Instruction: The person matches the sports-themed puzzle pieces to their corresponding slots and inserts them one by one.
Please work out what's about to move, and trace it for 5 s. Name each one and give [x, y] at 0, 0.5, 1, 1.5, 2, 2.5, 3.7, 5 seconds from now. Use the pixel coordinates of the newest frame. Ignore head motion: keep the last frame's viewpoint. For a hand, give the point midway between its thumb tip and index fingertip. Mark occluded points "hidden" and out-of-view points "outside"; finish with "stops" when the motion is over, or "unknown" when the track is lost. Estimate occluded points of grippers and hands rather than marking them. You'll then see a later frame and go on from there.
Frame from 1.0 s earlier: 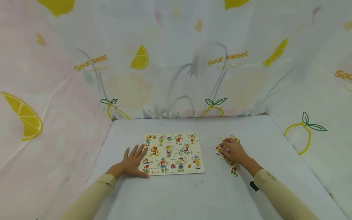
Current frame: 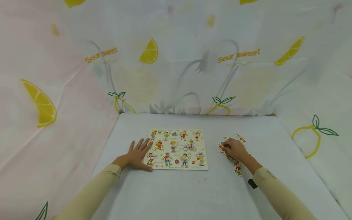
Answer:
bowling child puzzle piece: [222, 148] [222, 148] [218, 144] [213, 148] [201, 154] stops
right hand: [220, 148] [219, 148] [215, 143] [209, 147] [201, 153] [198, 155] stops

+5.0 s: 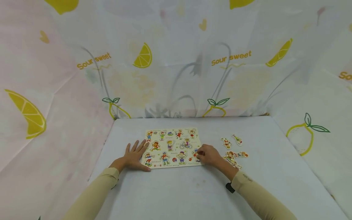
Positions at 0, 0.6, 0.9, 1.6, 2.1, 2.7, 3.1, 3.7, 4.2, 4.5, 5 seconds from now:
right hand: [194, 156] [193, 143] [195, 140] [198, 138] [205, 137] [212, 135] [215, 132] [226, 137] [225, 145] stops

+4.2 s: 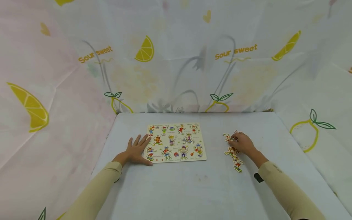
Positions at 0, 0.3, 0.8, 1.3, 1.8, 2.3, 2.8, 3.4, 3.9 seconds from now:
soccer player puzzle piece: [228, 138] [228, 138] [227, 138] [220, 138] [214, 141] [214, 141] [212, 137] [203, 133] [198, 131]
right hand: [228, 141] [227, 140] [225, 140] [219, 138] [212, 140] [212, 140] [211, 135] [203, 131] [197, 132]

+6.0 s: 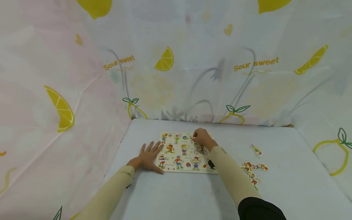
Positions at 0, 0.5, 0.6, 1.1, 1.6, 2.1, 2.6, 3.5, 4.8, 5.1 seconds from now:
right hand: [191, 138] [191, 138] [190, 138] [190, 138] [187, 133] [189, 134] [194, 135] [212, 136] [240, 160] [244, 168]

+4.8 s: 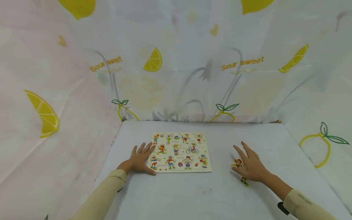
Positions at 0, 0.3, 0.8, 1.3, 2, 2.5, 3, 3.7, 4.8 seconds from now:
skateboarding child puzzle piece: [244, 181] [244, 181] [244, 181] [244, 179] [238, 180] [229, 162] [220, 149] [214, 152] [206, 152]
right hand: [230, 157] [234, 165] [238, 177] [240, 176] [237, 177] [229, 159] [220, 148] [214, 150] [205, 149]

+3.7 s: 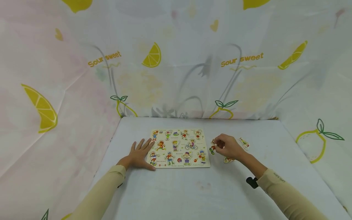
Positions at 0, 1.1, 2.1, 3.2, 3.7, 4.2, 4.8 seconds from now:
skateboarding child puzzle piece: [213, 148] [205, 148] [182, 152] [158, 156] [153, 159] stops
right hand: [213, 146] [204, 145] [178, 149] [155, 156] [149, 157] stops

